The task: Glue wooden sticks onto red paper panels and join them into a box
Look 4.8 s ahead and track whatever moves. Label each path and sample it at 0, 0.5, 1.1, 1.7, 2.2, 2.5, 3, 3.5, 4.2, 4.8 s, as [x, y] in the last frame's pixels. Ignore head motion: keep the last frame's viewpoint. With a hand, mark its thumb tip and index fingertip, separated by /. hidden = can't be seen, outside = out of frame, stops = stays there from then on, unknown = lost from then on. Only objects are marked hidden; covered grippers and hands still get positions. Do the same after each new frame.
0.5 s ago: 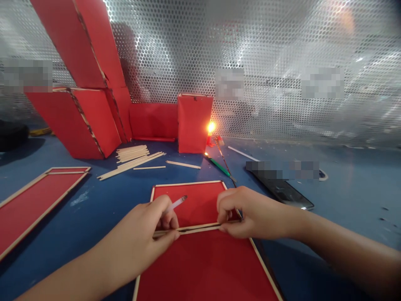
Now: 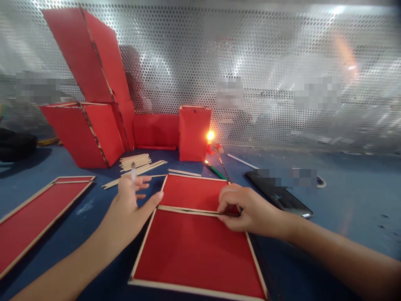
translucent hot-melt glue stick: [133, 175] [145, 181] [140, 178] [134, 191] [138, 187] [138, 188] [136, 186] [135, 187] [141, 184] [146, 187]
narrow stick-framed red panel: [193, 193] [189, 197] [188, 188] [187, 193] [188, 200] [188, 200] [187, 197] [188, 199] [188, 196] [190, 201]
left hand: [161, 192]/[145, 185] [162, 207]/[146, 196] [163, 204]/[147, 193] [156, 207]/[142, 197] [154, 208]/[145, 196] [154, 209]/[145, 196] [153, 214]/[151, 187] [154, 211]/[147, 188] [156, 210]/[152, 193] [148, 213]/[148, 200]
right hand: [223, 215]/[225, 221] [215, 216]/[217, 214] [217, 201]/[218, 196] [220, 205]/[221, 204] [218, 204]/[216, 203] [220, 203]/[214, 201] [224, 204]/[216, 203] [223, 205]/[214, 202] [249, 204]/[223, 202] [187, 185]/[169, 180]

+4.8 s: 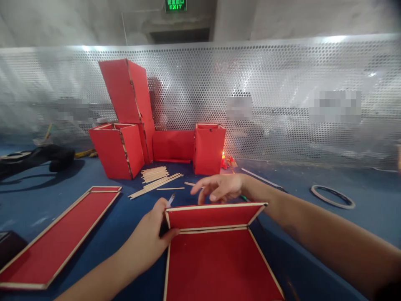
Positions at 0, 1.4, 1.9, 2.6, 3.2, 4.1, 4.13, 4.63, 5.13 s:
translucent hot-melt glue stick: [170, 201] [276, 176] [259, 181] [266, 199] [266, 199] [265, 199] [265, 199] [265, 199] [270, 169]
narrow stick-framed red panel: [212, 217] [208, 211] [201, 199] stops
wide stick-framed red panel: [216, 266] [215, 262] [209, 246] stops
left hand: [174, 226]/[172, 213] [177, 224]/[175, 200] [174, 220]/[169, 197] [175, 217]/[170, 194] [175, 217]/[168, 183] [173, 294]/[152, 189] [173, 294]/[152, 189] [167, 289]/[161, 191] [167, 284]/[158, 191]
right hand: [211, 201]/[193, 195] [268, 164]/[266, 168] [247, 183]/[247, 182] [239, 196]/[236, 199] [239, 197]/[237, 199] [238, 196]/[236, 198] [238, 196]/[236, 198] [237, 196]/[236, 198] [255, 173]/[254, 175]

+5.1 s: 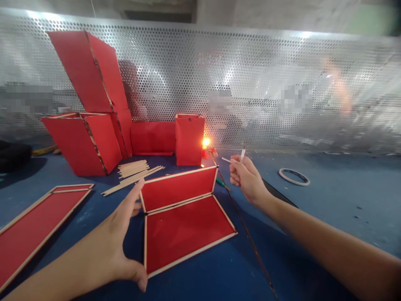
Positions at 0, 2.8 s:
translucent hot-melt glue stick: [242, 154] [209, 148]
right hand: [229, 158]/[229, 161] [210, 148]/[212, 145]

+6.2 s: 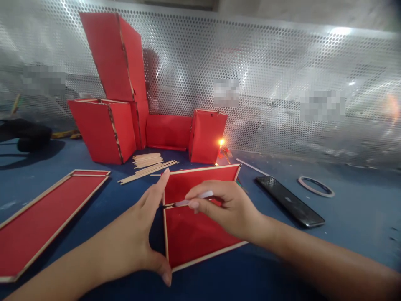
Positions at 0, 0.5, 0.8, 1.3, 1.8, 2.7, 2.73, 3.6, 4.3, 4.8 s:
translucent hot-melt glue stick: [193, 199] [182, 204] [182, 206] [180, 206] [182, 205] [182, 205] [182, 205] [186, 203] stops
right hand: [188, 204]/[185, 207] [177, 208]/[172, 209] [176, 210]/[171, 209] [175, 211]/[169, 209] [177, 208]/[173, 210] [178, 207]/[174, 209] [178, 207]/[173, 209] [185, 203]/[180, 209] [183, 203]/[177, 208] [187, 205]/[183, 209]

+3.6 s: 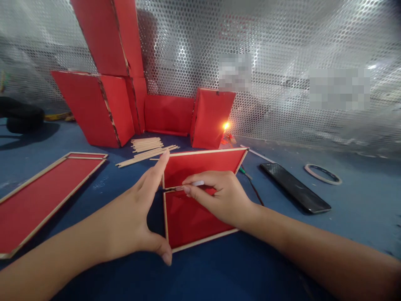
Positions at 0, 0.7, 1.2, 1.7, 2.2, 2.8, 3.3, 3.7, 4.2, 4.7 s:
translucent hot-melt glue stick: [186, 186] [184, 187] [187, 187] [192, 190] [193, 189] [191, 188] [197, 187] [202, 188] [210, 188] [219, 188]
narrow stick-framed red panel: [202, 169] [203, 168] [203, 168] [203, 168] [203, 168] [204, 168] [204, 168] [205, 168] [209, 170] [212, 170]
wide stick-framed red panel: [205, 215] [205, 214] [205, 215] [206, 213] [206, 213] [207, 214] [207, 214] [209, 214] [213, 216] [218, 220]
left hand: [177, 257]/[160, 152] [176, 256]/[161, 152] [176, 258]/[160, 152] [177, 256]/[163, 151] [178, 259]/[160, 152] [178, 260]/[156, 152] [177, 254]/[161, 152] [174, 257]/[161, 152] [176, 260]/[166, 152] [181, 265]/[162, 152]
right hand: [185, 186]/[180, 192] [183, 186]/[177, 191] [187, 188]/[182, 192] [199, 196]/[187, 197] [203, 194]/[195, 203] [203, 193]/[194, 195] [209, 190]/[210, 200] [211, 189]/[220, 197] [216, 188]/[224, 195] [220, 188]/[226, 193]

